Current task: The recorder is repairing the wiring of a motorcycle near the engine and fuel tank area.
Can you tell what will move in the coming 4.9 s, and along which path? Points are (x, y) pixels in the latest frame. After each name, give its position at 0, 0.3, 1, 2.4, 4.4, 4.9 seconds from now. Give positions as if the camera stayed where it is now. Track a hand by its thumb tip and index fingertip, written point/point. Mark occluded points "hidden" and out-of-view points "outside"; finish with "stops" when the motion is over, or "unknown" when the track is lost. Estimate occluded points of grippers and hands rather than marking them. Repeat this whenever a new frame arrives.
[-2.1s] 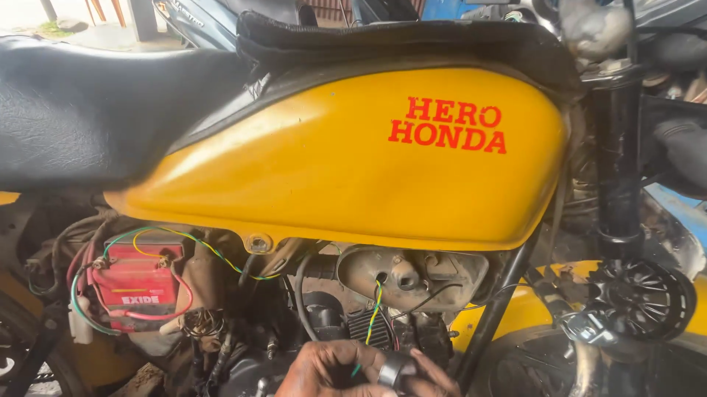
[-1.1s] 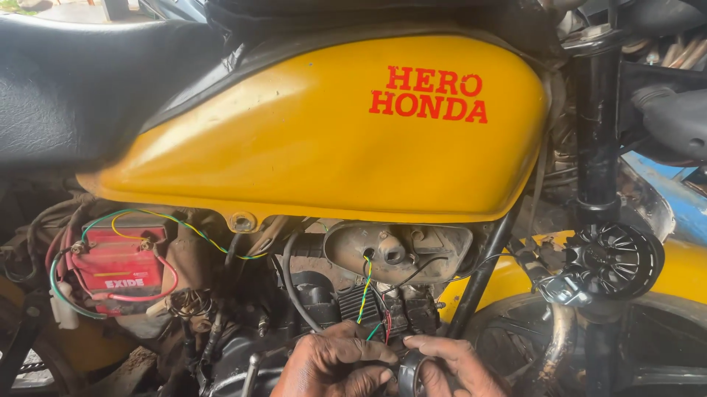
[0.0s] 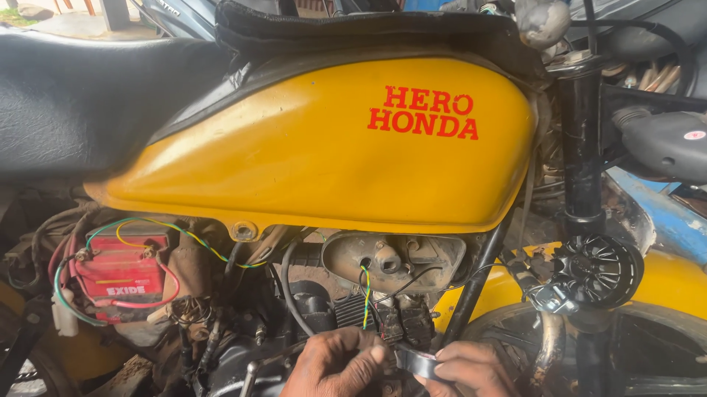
roll of black electrical tape: (418, 363) (410, 367) (426, 378) (441, 374) hidden hidden
twisted yellow and green wire: (367, 307) (370, 306) (369, 308) (361, 304) (359, 288) (357, 294)
strip of black tape: hidden hidden (397, 370) (391, 374) (394, 338) (396, 340)
left hand: (379, 353)/(374, 361) (384, 367)/(383, 369) (379, 367)/(377, 367) outside/(418, 374) (377, 334)/(381, 338) (361, 336)/(368, 337)
right hand: (426, 374)/(444, 366) (411, 387)/(426, 378) (434, 394)/(443, 392) (428, 385)/(445, 367) unknown

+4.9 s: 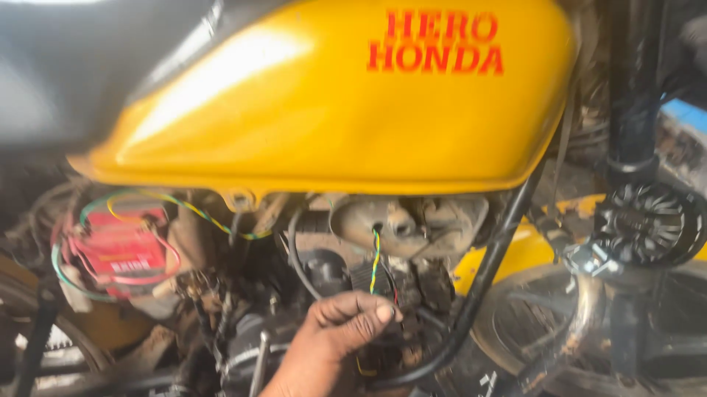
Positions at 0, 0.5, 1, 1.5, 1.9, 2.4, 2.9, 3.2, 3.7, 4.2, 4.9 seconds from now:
thin red and black wire pair: (394, 291) (394, 291) (394, 291) (411, 283) stops
strip of black tape: (420, 318) (426, 315) (406, 329) (385, 334) (393, 328) (402, 320) (392, 312) (385, 306) stops
left hand: (381, 315)/(388, 315) (391, 308)/(400, 310) (355, 313)/(378, 301) (375, 310)/(375, 309) (375, 308)/(377, 313) (382, 309)/(379, 316) (382, 308)/(378, 317) (381, 315)/(377, 322) (383, 312)/(376, 299) (378, 316)/(384, 307) (380, 308)/(373, 310)

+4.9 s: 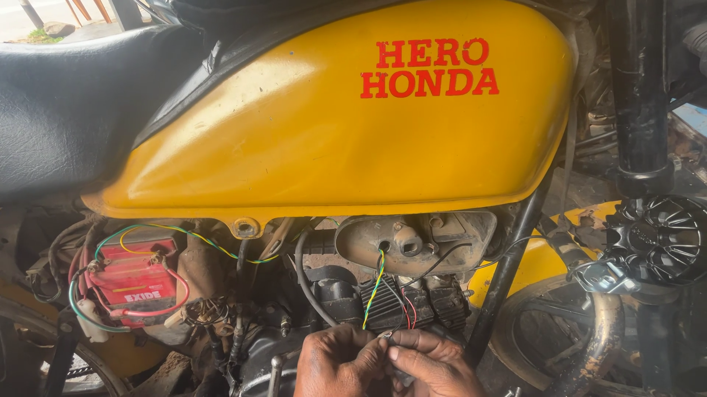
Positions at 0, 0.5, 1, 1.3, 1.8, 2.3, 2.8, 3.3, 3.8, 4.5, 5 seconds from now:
strip of black tape: (388, 339) (391, 356) (386, 339) (378, 320) (377, 327) (399, 333) (400, 341) (400, 341) (397, 339) (403, 333) (397, 332)
left hand: (380, 342)/(374, 344) (378, 359)/(377, 349) (374, 365)/(377, 349) (375, 352)/(377, 349) (385, 350)/(388, 343) (390, 344)/(386, 329) (388, 343)/(387, 353) (386, 344)/(385, 347) (388, 349)/(383, 338) (383, 342)/(380, 344) (388, 355)/(388, 326)
right hand: (398, 353)/(385, 344) (408, 349)/(407, 358) (404, 324)/(401, 336) (420, 341)/(409, 341) (399, 337)/(396, 343) (415, 341)/(408, 340) (419, 337)/(403, 330) (418, 336)/(413, 336) (412, 346)/(426, 336) (407, 340)/(394, 333) (402, 336)/(397, 337)

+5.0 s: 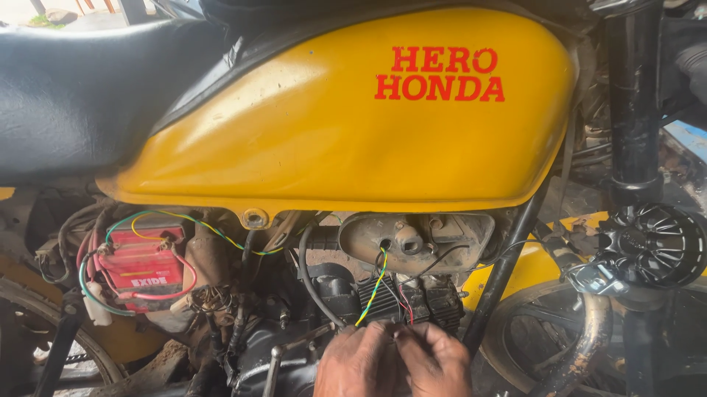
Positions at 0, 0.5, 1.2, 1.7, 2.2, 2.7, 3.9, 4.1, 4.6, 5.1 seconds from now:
twisted yellow and green wire: (373, 292) (377, 290) (373, 289) (374, 291) (372, 287) (369, 295) (374, 290) (367, 293) (364, 290) (358, 294)
thin red and black wire pair: (408, 308) (403, 308) (403, 308) (404, 307) (403, 309) (403, 313) (404, 308) (402, 310) (404, 306) (390, 310)
left hand: (388, 351)/(388, 323) (382, 340)/(381, 333) (384, 356)/(383, 341) (387, 352)/(381, 341) (380, 341)/(380, 324) (383, 358)/(378, 353) (385, 349)/(384, 338) (384, 357)/(381, 342) (392, 385)/(382, 334) (332, 350)/(336, 337)
right hand: (400, 334)/(395, 335) (410, 334)/(381, 322) (416, 338)/(401, 336) (399, 333)/(392, 329) (413, 335)/(399, 331) (402, 338)/(395, 334) (403, 335)/(392, 330) (396, 333)/(391, 333) (405, 329)/(397, 329) (429, 333)/(408, 328)

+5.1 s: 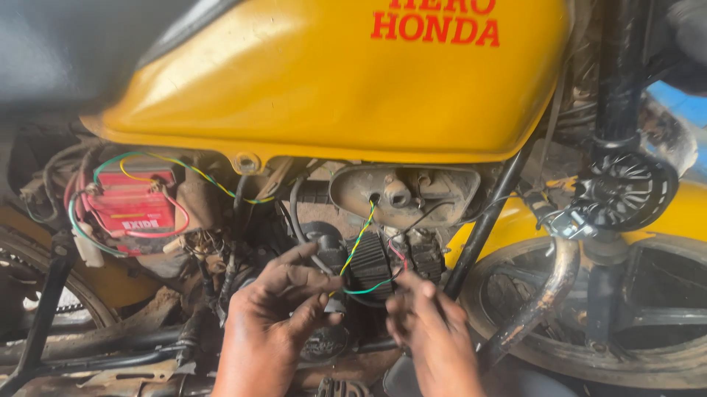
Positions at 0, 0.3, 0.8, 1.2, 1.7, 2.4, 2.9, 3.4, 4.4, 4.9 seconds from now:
twisted yellow and green wire: (353, 248) (347, 245) (366, 247) (372, 264) (369, 261) (366, 260) (369, 260) stops
left hand: (327, 301)/(331, 288) (316, 299)/(313, 284) (354, 313)/(355, 307) (380, 371)/(390, 340) (393, 375)/(397, 362) (397, 367)/(393, 356) (400, 377)/(406, 363) (402, 371)/(411, 357) (402, 379)/(409, 357) (405, 371)/(413, 350)
right hand: (421, 287)/(401, 284) (428, 306)/(413, 304) (368, 369)/(370, 336) (405, 370)/(409, 360) (421, 373)/(428, 343) (436, 374)/(437, 342) (422, 357)/(428, 347) (449, 348)/(434, 340) (424, 356)/(420, 347) (428, 352)/(424, 346)

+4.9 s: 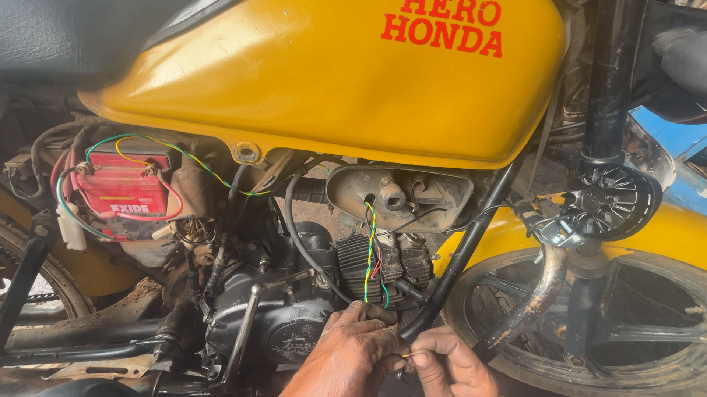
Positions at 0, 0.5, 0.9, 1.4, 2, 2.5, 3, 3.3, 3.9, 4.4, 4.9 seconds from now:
left hand: (397, 369)/(406, 348) (407, 373)/(410, 353) (410, 366)/(412, 348) (397, 372)/(398, 362) (389, 374)/(393, 364) (391, 370)/(399, 357) (392, 377)/(398, 352) (392, 375)/(393, 360) (399, 376)/(402, 358) (393, 377)/(393, 354) (397, 372)/(401, 354)
right hand: (418, 352)/(414, 346) (424, 350)/(424, 349) (428, 347)/(426, 347) (416, 357)/(422, 335) (417, 362)/(419, 353) (421, 361)/(418, 347) (423, 352)/(422, 352) (421, 361)/(429, 345) (425, 362)/(423, 351) (429, 361)/(432, 352) (422, 358)/(414, 341)

